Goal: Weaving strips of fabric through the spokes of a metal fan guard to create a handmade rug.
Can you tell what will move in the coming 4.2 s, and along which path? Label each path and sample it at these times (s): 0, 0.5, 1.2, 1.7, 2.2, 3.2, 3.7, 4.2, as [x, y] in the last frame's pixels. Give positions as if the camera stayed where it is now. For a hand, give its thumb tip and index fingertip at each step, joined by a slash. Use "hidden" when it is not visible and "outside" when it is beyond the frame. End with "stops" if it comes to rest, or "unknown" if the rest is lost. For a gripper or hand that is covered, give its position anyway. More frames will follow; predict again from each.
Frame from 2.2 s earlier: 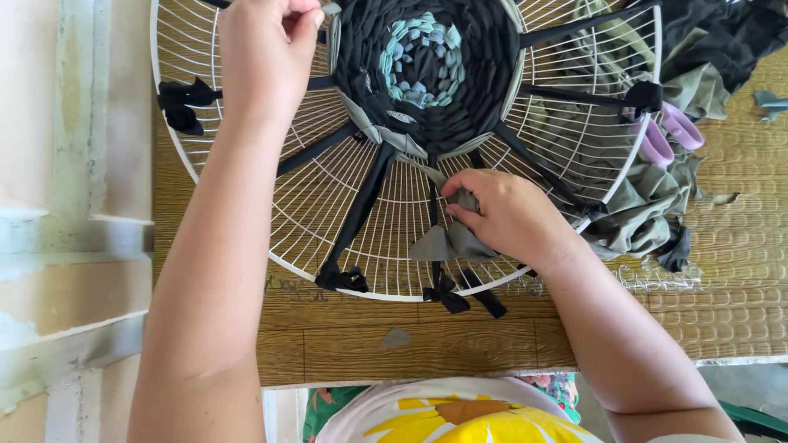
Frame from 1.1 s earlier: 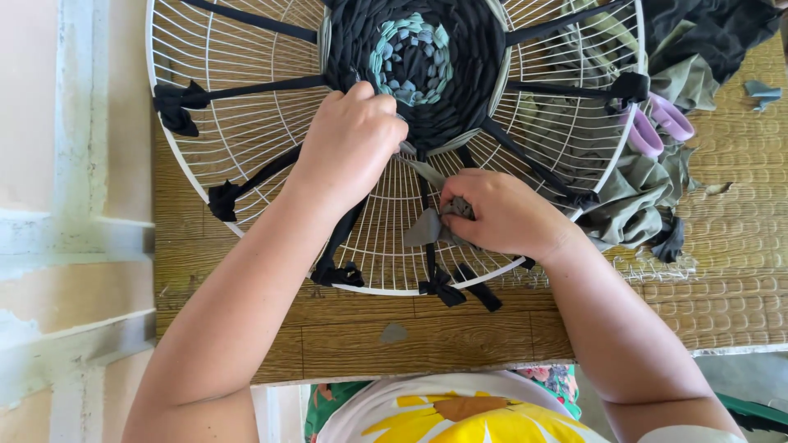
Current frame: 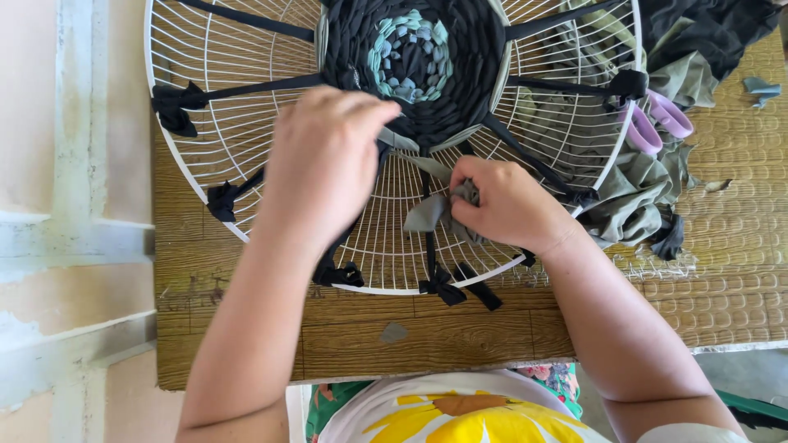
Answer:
bunched gray-green fabric strip: [453, 203] [453, 167] [441, 187] [452, 178] [501, 161] [454, 200] [450, 200] [484, 173]
left hand: [379, 136]/[396, 122] [467, 224]/[463, 208] [459, 240]/[460, 226] [517, 270]/[518, 244] [425, 216]/[397, 234] [367, 133]/[365, 131] [427, 151]/[428, 147] [442, 186]/[437, 180]
right hand: [456, 210]/[456, 195] [466, 188]/[461, 141] [485, 213]/[447, 156] [501, 175]/[484, 151] [584, 120]/[554, 115] [489, 187]/[473, 181] [454, 210]/[479, 183] [485, 158]/[489, 144]

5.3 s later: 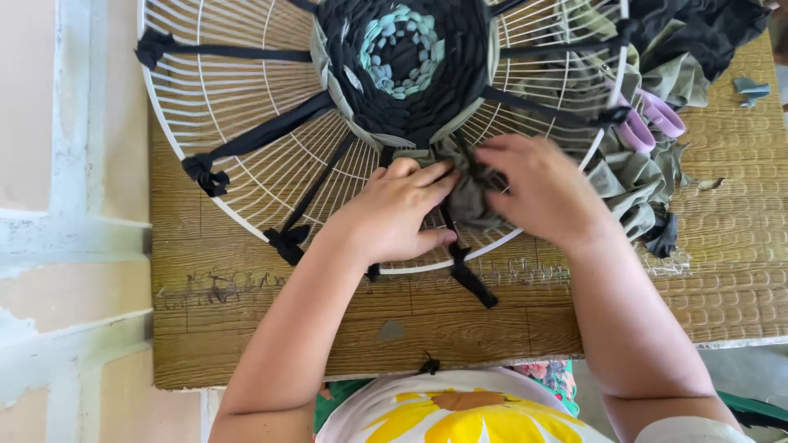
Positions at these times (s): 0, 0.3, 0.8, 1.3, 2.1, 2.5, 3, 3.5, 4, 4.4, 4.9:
white wire fan guard with woven rug: [401, 52] [409, 51] [393, 52] [444, 33] [440, 45] [440, 44] [438, 41] [440, 45] [443, 43] [434, 42] [425, 42]
bunched gray-green fabric strip: [473, 187] [464, 195] [506, 135] [508, 145] [508, 154] [502, 151] [504, 152] [515, 146] [511, 161] [497, 175] [535, 151]
left hand: [450, 240]/[450, 176] [457, 243]/[454, 214] [486, 258]/[460, 239] [385, 154]/[392, 151] [364, 105]/[362, 103] [366, 93]/[360, 97] [345, 46]/[338, 48] [378, 85]/[395, 90] [434, 214]/[424, 214] [459, 200]/[452, 195] [462, 221]/[455, 188]
right hand: [499, 182]/[484, 143] [473, 205]/[457, 169] [530, 130]/[531, 110] [531, 134]/[526, 135] [484, 155]/[508, 151] [500, 144]/[510, 145] [499, 148]/[511, 149] [511, 143]/[517, 116] [492, 176]/[493, 151] [482, 172]/[481, 154] [558, 115]/[536, 101]

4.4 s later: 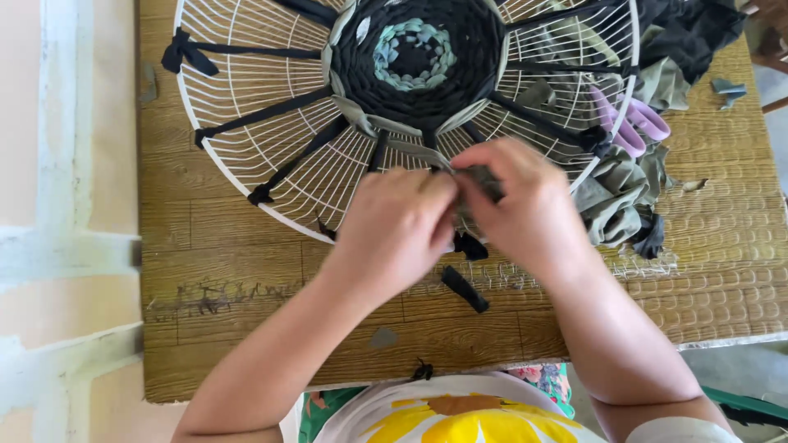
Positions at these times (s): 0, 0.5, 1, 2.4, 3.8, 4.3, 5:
bunched gray-green fabric strip: [480, 182] [518, 158] [536, 137] [428, 205] [457, 190] stops
left hand: [445, 208]/[438, 203] [448, 228]/[441, 196] [438, 230]/[430, 215] [419, 224]/[414, 211] outside outside outside
right hand: [466, 180]/[465, 163] [538, 123]/[516, 109] [535, 133]/[539, 138] [480, 174]/[463, 161] [476, 207]/[459, 185] stops

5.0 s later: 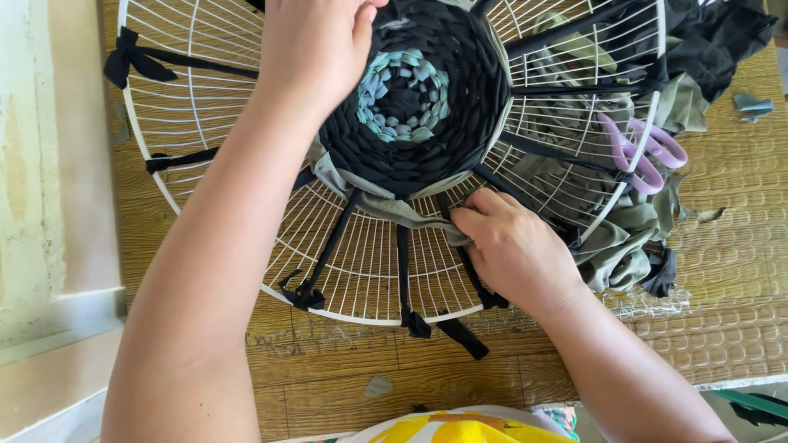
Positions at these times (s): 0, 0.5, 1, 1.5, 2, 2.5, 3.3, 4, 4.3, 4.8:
white wire fan guard with woven rug: [403, 96] [412, 104] [416, 116] [412, 112] [404, 103] [404, 108] [396, 109] [388, 111] [404, 108] [401, 112]
bunched gray-green fabric strip: [453, 230] [462, 225] [435, 217] [432, 235] [538, 211] [453, 240] [446, 245] [464, 268] [447, 252] [491, 205]
left hand: [377, 8]/[378, 10] [494, 319]/[490, 293] [433, 249]/[421, 230] [407, 261]/[431, 259] [394, 246]/[411, 240] [450, 271]/[414, 293] [447, 261]/[432, 218] [458, 296]/[447, 263] [431, 284]/[430, 271] [425, 272]/[431, 254]
right hand: [475, 245]/[456, 218] [479, 238]/[467, 184] [487, 240]/[486, 194] [465, 260]/[445, 198] [576, 168]/[565, 159] [452, 257]/[446, 219] [455, 262]/[446, 227] [476, 266]/[451, 227] [459, 266]/[443, 238] [539, 202]/[515, 181]

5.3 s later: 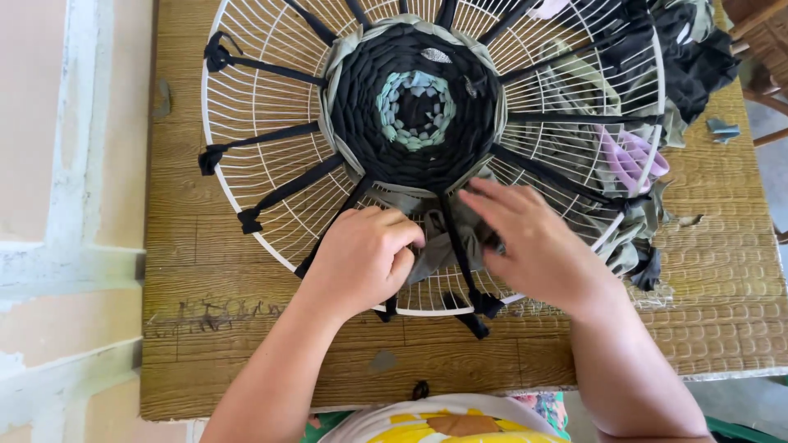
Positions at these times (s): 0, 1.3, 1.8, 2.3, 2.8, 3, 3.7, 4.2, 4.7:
white wire fan guard with woven rug: [415, 110] [404, 105] [406, 98] [401, 111] [404, 107] [389, 111] [386, 115] [380, 113] [376, 112]
bunched gray-green fabric strip: [441, 236] [488, 231] [450, 242] [482, 220] [475, 203] [472, 196] [456, 216] [463, 234] [467, 243]
left hand: [405, 250]/[412, 247] [469, 298]/[449, 296] [343, 211]/[344, 209] [415, 268]/[414, 264] [460, 271]/[457, 255] [481, 273]/[466, 255] [435, 215]/[441, 208] [437, 229]/[443, 225] [439, 235]/[455, 228]
right hand: [489, 250]/[465, 195] [467, 224]/[477, 197] [470, 250]/[466, 214] [472, 225]/[469, 200] [501, 211]/[486, 191] [498, 205]/[484, 177] [472, 233]/[467, 225] [480, 196]/[476, 174] [500, 193]/[496, 180]

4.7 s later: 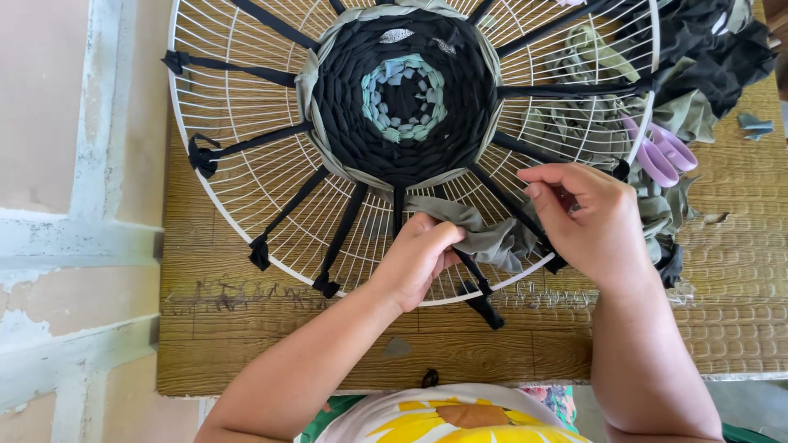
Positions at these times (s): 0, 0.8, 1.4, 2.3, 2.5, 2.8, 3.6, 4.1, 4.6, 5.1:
bunched gray-green fabric strip: [488, 236] [558, 183] [490, 226] [490, 225] [495, 223] [490, 227] [496, 226] [497, 220] [537, 177] [454, 212]
left hand: [461, 227]/[477, 221] [479, 240]/[482, 210] [470, 220]/[466, 218] [473, 229]/[476, 226] [477, 238]/[489, 234] [483, 247]/[486, 230] [474, 224]/[483, 222] [508, 301]/[481, 297] [441, 275]/[438, 268] [488, 287]/[481, 262]
right hand: [529, 186]/[526, 172] [583, 174]/[577, 147] [504, 242]/[487, 209] [537, 180]/[531, 167] [495, 244]/[485, 203] [499, 235]/[486, 208] [515, 230]/[500, 216] [519, 235]/[505, 215] [564, 196]/[557, 179] [498, 241]/[483, 223]

